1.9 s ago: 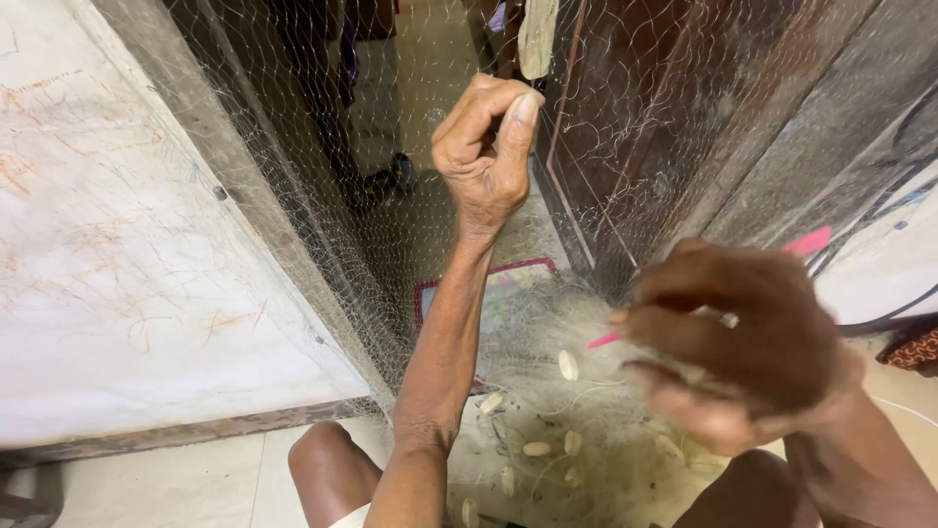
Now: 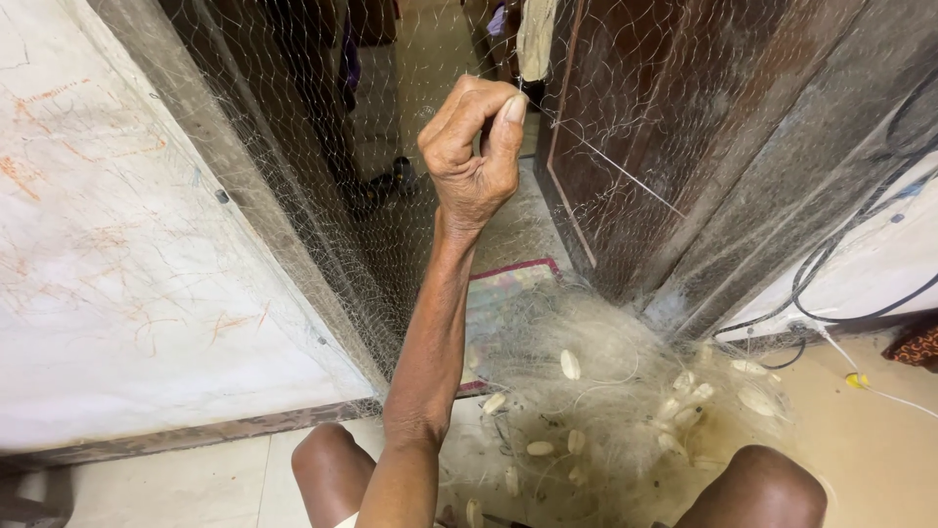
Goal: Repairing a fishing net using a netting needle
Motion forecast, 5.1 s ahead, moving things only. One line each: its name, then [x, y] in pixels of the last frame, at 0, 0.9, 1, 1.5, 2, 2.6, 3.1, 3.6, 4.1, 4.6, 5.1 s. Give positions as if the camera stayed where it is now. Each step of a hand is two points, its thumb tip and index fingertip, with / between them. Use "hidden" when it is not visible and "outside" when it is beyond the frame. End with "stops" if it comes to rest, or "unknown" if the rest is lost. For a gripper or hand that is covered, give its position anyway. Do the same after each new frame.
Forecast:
pink netting needle: hidden hidden hidden hidden [580, 482] [627, 393] [558, 130] [587, 149] [587, 144] [586, 143] [685, 306]
clear nylon fishing net with floats: [535, 208] [548, 208] [547, 207] [548, 207] [546, 208] [547, 207] [543, 206] [534, 210] [534, 207] [517, 212] [503, 212]
left hand: [520, 104]/[528, 104] [533, 120]/[530, 105] [537, 119]/[531, 104] [523, 116]/[525, 114] [507, 117]/[513, 120] [488, 86]/[501, 81] [491, 91]/[507, 84] [483, 91]/[494, 88] [512, 93]/[505, 96] [521, 109]/[519, 97] [521, 108]/[515, 88]

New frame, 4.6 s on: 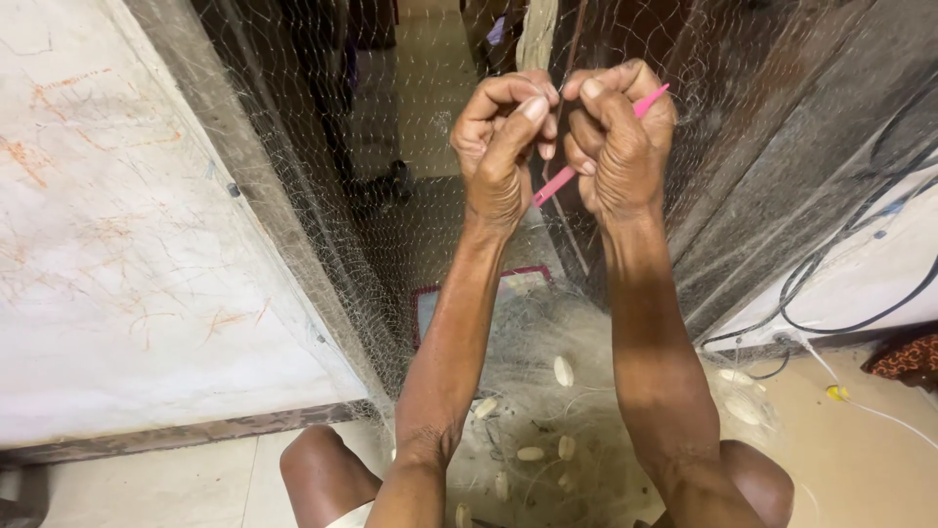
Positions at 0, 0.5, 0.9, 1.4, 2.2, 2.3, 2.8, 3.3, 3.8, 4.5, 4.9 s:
pink netting needle: [599, 147] [693, 305] [818, 392] [705, 431] [627, 452] [626, 453] [629, 457] [636, 465] [723, 192] [647, 14] [628, 21]
clear nylon fishing net with floats: [531, 211] [518, 211] [528, 220] [521, 220] [524, 220] [526, 221] [537, 218] [536, 217] [521, 222] [484, 212] [481, 211]
left hand: [539, 111]/[538, 100] [540, 110]/[536, 90] [536, 111]/[531, 91] [503, 85]/[540, 81] [498, 56]/[514, 30] [512, 64]/[520, 37] [557, 93]/[557, 78] [553, 102]/[547, 79] [573, 101]/[566, 80] [562, 99]/[551, 77] [576, 101]/[564, 76]
right hand: [592, 87]/[601, 96] [778, 304]/[746, 285] outside/[924, 348] [748, 397]/[711, 378] [631, 415]/[605, 420] [628, 416]/[602, 420] [630, 422]/[602, 424] [653, 445]/[617, 431] [717, 200]/[683, 174] [635, 25]/[620, 7] [611, 47]/[617, 18]

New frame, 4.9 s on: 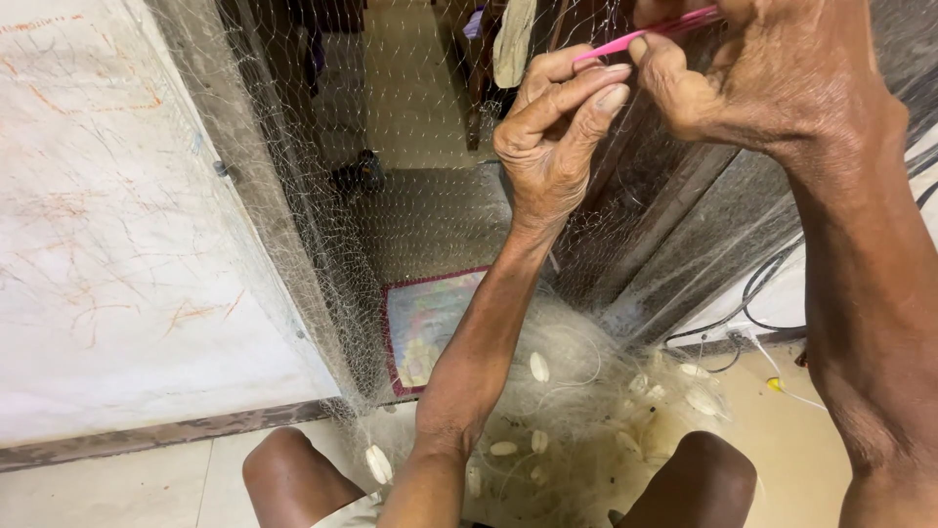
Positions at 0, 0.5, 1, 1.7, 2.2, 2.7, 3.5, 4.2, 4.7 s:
pink netting needle: [674, 26] [618, 50] [497, 355] [774, 361] [664, 473] [532, 432] [550, 367] [645, 211] [776, 305]
clear nylon fishing net with floats: [514, 207] [517, 209] [544, 209] [554, 216] [547, 216] stops
left hand: [622, 101]/[615, 75] [608, 105]/[598, 81] [601, 82]/[600, 60] [559, 80]/[566, 65] [555, 89]/[559, 77] [560, 104]/[560, 85] [539, 104]/[553, 90] [535, 100]/[557, 96] [522, 103]/[549, 92]
right hand: [653, 50]/[664, 21] [588, 81]/[569, 54] [444, 372]/[449, 393] [722, 357]/[707, 341] [587, 494]/[588, 473] [507, 431]/[474, 416] [506, 363]/[513, 348] [599, 171]/[592, 173] [802, 254]/[792, 236]

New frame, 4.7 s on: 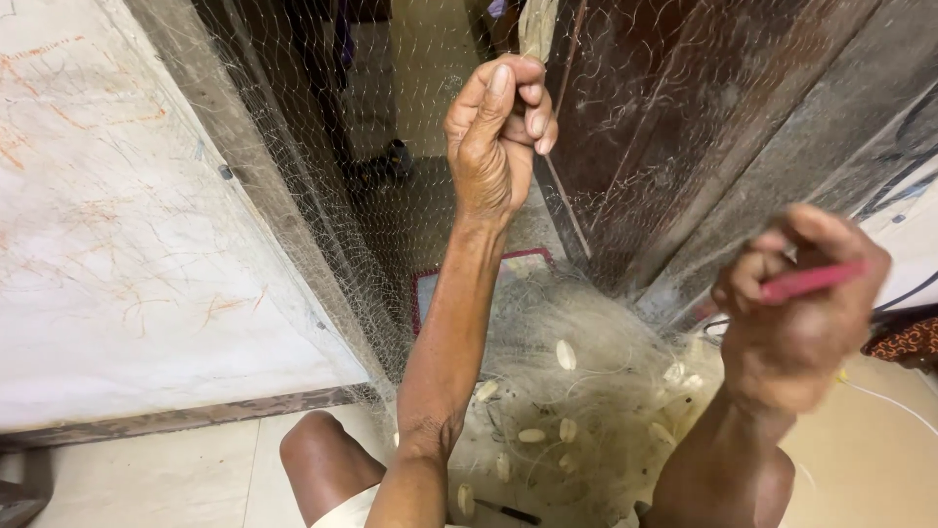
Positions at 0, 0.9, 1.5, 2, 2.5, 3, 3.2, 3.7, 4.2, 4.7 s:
pink netting needle: [784, 287] [787, 338] [682, 473] [642, 492] [608, 482] [556, 481] [537, 471] [504, 470] [487, 466] [473, 464]
clear nylon fishing net with floats: [532, 197] [530, 193] [536, 195] [541, 196] [543, 197] [551, 196] stops
left hand: [500, 81]/[528, 66] [515, 81]/[527, 69] [558, 79]/[561, 68] [549, 85]/[555, 69] [526, 95]/[526, 72] [524, 90]/[525, 73] [526, 87]/[528, 69] [525, 86]/[521, 67] [542, 85]/[540, 72] [542, 82]/[537, 70]
right hand: [816, 230]/[801, 210] [801, 318]/[796, 296] [635, 428]/[664, 390] [625, 503]/[624, 485] [550, 497]/[552, 490] [492, 481]/[477, 468] [478, 486]/[463, 461] [476, 492]/[440, 455] [454, 467]/[427, 446] [441, 473]/[419, 455]

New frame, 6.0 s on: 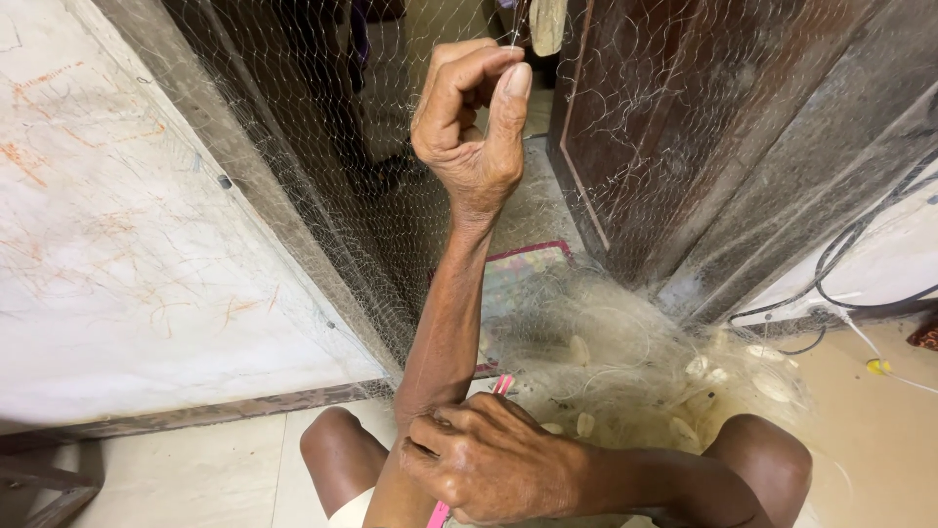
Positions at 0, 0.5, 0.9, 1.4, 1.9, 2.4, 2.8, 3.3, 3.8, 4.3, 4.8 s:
pink netting needle: [467, 458] [478, 459] [592, 276] [621, 117] [577, 116] [560, 82] [552, 57] [529, 27] outside [869, 150] [704, 140]
clear nylon fishing net with floats: [542, 191] [541, 191] [545, 190] [539, 194] [528, 193] [525, 195] [522, 195] [515, 197] [513, 198] [515, 198] [532, 200]
left hand: [524, 74]/[516, 59] [503, 67]/[510, 64] [485, 65]/[505, 62] [487, 73]/[507, 72] [492, 79]/[511, 79] [509, 73]/[525, 78] [508, 65]/[520, 68] [507, 52]/[521, 60] [531, 59]/[533, 60] [522, 55]/[529, 56] [488, 62]/[496, 63]
right hand: [443, 471]/[421, 453] [439, 472]/[421, 454] [610, 304]/[574, 263] [607, 103]/[604, 97] [569, 109]/[575, 104] [551, 77]/[577, 46] [564, 69]/[572, 45] [554, 39]/[556, 10] [508, 3]/outside [835, 153]/[819, 85] [672, 124]/[665, 108]

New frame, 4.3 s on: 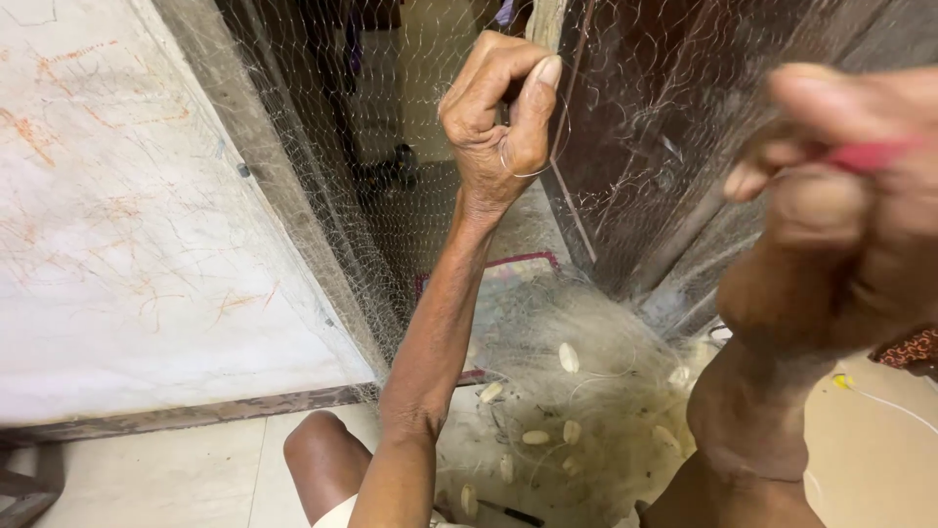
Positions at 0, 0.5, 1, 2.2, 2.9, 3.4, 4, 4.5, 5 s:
pink netting needle: [865, 155] [716, 149] [704, 142] [691, 258] [769, 320] [751, 381] [712, 363] [545, 433] [505, 466]
clear nylon fishing net with floats: [535, 199] [551, 201] [549, 198] [545, 200] [550, 200] [569, 197] [578, 197] stops
left hand: [550, 69]/[557, 71] [519, 73]/[526, 75] [530, 69]/[537, 69] [545, 73]/[551, 78] [519, 83]/[521, 86] [520, 78]/[523, 83] [524, 90]/[527, 91] [526, 92]/[528, 99] [526, 102]/[530, 105]
right hand: [836, 159]/[827, 101] [687, 135]/[684, 120] [641, 138]/[624, 124] [629, 295]/[650, 217] outside/[887, 411] [706, 377]/[693, 381] [702, 326]/[698, 359] [521, 419]/[526, 434] [479, 452]/[476, 454]

